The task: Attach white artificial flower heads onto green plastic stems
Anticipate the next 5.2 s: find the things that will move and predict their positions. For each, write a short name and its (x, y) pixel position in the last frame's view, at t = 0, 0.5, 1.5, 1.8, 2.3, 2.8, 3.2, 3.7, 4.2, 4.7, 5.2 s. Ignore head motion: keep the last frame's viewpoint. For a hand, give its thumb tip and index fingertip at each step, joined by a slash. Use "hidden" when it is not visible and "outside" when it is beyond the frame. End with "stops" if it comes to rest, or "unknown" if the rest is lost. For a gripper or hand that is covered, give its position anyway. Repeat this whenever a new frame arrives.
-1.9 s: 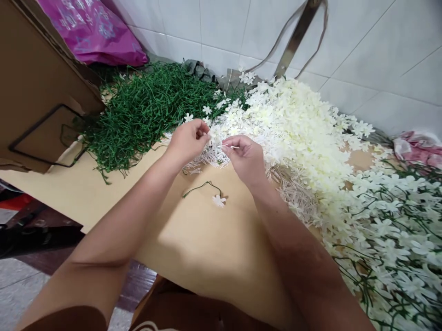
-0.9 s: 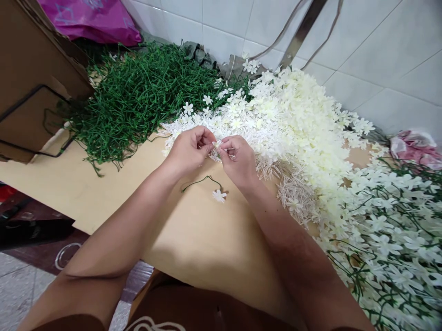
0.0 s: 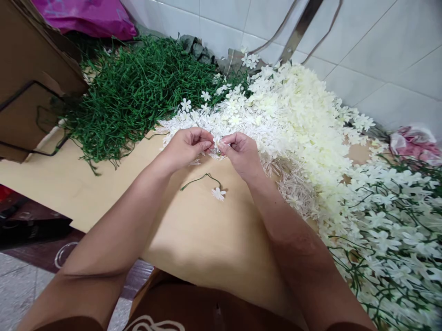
green plastic stem with a white flower: (207, 175) (207, 175) (222, 187) (229, 201) (251, 218) (216, 154) (213, 168) (207, 166) (199, 164) stops
white artificial flower head: (216, 144) (213, 146) (215, 158) (216, 157) (217, 155) (235, 139) (225, 144) (228, 145) (227, 145) (226, 144) (222, 146)
left hand: (212, 145)/(212, 142) (220, 147)/(213, 146) (203, 189)/(209, 197) (219, 203)/(223, 213) (250, 213)/(251, 220) (227, 146)/(220, 158) (231, 158)/(223, 162) (231, 145)/(219, 158) (226, 144)/(218, 154) (225, 145)/(216, 155) (225, 145)/(213, 157)
right hand: (213, 143)/(223, 146) (210, 147)/(219, 148) (211, 159)/(217, 155) (212, 157)/(219, 154) (213, 156)/(220, 152) (238, 139)/(239, 138) (221, 146)/(227, 144) (231, 144)/(232, 143) (228, 143)/(232, 143) (227, 144)/(231, 143) (218, 149)/(225, 147)

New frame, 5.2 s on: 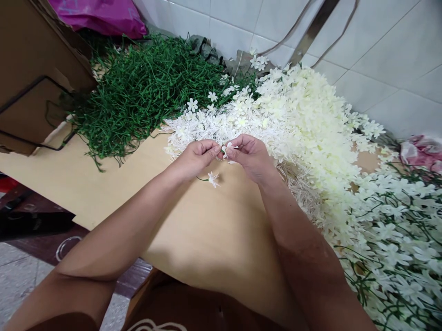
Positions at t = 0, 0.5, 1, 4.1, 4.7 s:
white artificial flower head: (228, 148) (221, 157) (219, 155) hidden hidden
left hand: (231, 147)/(218, 159) (228, 153)/(215, 161) (228, 148)/(212, 160) (238, 182)/(237, 187) (235, 175)/(238, 181)
right hand: (224, 151)/(231, 149) (218, 162)/(229, 158) (217, 157)/(227, 157) (236, 145)/(240, 163) (221, 103)/(219, 102)

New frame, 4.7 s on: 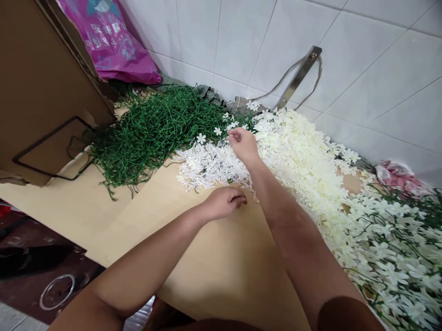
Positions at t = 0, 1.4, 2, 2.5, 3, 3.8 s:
left hand: (244, 200)/(246, 205) (242, 189)/(242, 191) (238, 183)/(237, 185) (240, 184)/(238, 184) (245, 185)/(238, 183) (241, 187)/(238, 183)
right hand: (228, 138)/(225, 137) (249, 173)/(251, 169) (245, 185)/(247, 184) (242, 184)/(243, 185) (241, 184)/(244, 184) (243, 186)/(244, 189)

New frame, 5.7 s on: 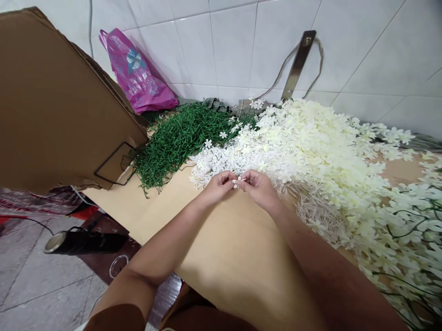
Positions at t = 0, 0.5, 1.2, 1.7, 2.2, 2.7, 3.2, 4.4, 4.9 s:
white artificial flower head: (236, 182) (242, 179) (230, 183) (231, 193) (244, 179) (240, 182) (239, 181) (239, 187) (247, 178)
thin green plastic stem: hidden hidden (234, 157) (234, 176) (223, 192) (221, 199) (224, 200) (225, 202) (229, 192)
left hand: (239, 184)/(236, 183) (203, 132)/(203, 123) (234, 158)/(232, 164) (239, 174)/(234, 178) (238, 173)/(231, 184) (238, 174)/(233, 186) (240, 175)/(233, 187) (241, 184)/(233, 192) (241, 174)/(239, 193)
right hand: (232, 182)/(241, 182) (238, 178)/(247, 180) (227, 184)/(237, 184) (227, 196)/(235, 193) (243, 179)/(248, 179) (240, 180)/(245, 181) (235, 181)/(244, 182) (234, 187)/(241, 186) (241, 180)/(249, 179)

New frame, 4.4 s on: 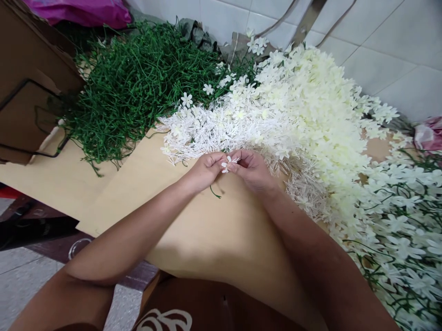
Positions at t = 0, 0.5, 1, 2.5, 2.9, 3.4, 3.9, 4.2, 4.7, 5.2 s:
white artificial flower head: (229, 165) (241, 154) (235, 210) (238, 224) stops
thin green plastic stem: (211, 183) (217, 171) (227, 183) (216, 197) stops
white artificial flower head: hidden hidden hidden hidden (253, 127) (251, 139) (250, 139) (241, 138) (250, 140) (253, 139)
left hand: (234, 163)/(222, 171) (237, 150)/(230, 173) (235, 171)/(231, 170) (258, 136)/(260, 135) (252, 126)/(255, 125) (252, 139)/(244, 141) (246, 134)/(232, 144) (235, 137)/(236, 135) (246, 142)/(248, 140) (253, 142)/(253, 137)
right hand: (226, 168)/(233, 165) (239, 159)/(246, 156) (238, 206)/(244, 224) (302, 125)/(305, 127) (265, 137)/(268, 140) (258, 139)/(260, 143) (255, 140)/(258, 144) (252, 143)/(255, 147) (251, 141)/(256, 148) (254, 140)/(258, 146)

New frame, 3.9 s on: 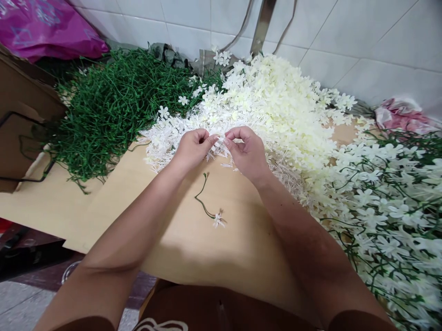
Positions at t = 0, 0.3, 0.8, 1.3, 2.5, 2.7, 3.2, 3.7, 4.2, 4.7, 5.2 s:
white artificial flower head: (218, 219) (218, 219) (218, 219) (218, 219) (218, 219) (218, 219) (218, 219) (219, 223) (206, 215) (184, 204) (178, 203)
thin green plastic stem: (197, 197) (197, 197) (197, 197) (197, 197) (197, 197) (197, 197) (197, 197) (206, 197) (200, 191) (188, 178) (185, 178)
white artificial flower head: (220, 140) (215, 140) (221, 141) (222, 139) (221, 143) (221, 144) (222, 154) (213, 164) (215, 162) (211, 161) (208, 162)
left hand: (217, 136)/(206, 146) (209, 140)/(211, 138) (218, 143)/(220, 141) (223, 142)/(222, 138) (221, 147)/(219, 138) (222, 149)/(220, 141) (203, 170)/(202, 166) (212, 180)/(212, 180) (213, 171)/(210, 174) (206, 166)/(209, 173) (204, 165)/(204, 173)
right hand: (223, 139)/(228, 143) (223, 143)/(226, 146) (222, 141)/(227, 147) (222, 139)/(227, 145) (224, 144)/(230, 148) (222, 143)/(227, 149) (211, 148)/(223, 151) (208, 165)/(209, 160) (214, 162)/(218, 163) (211, 161)/(217, 163) (205, 164)/(214, 163)

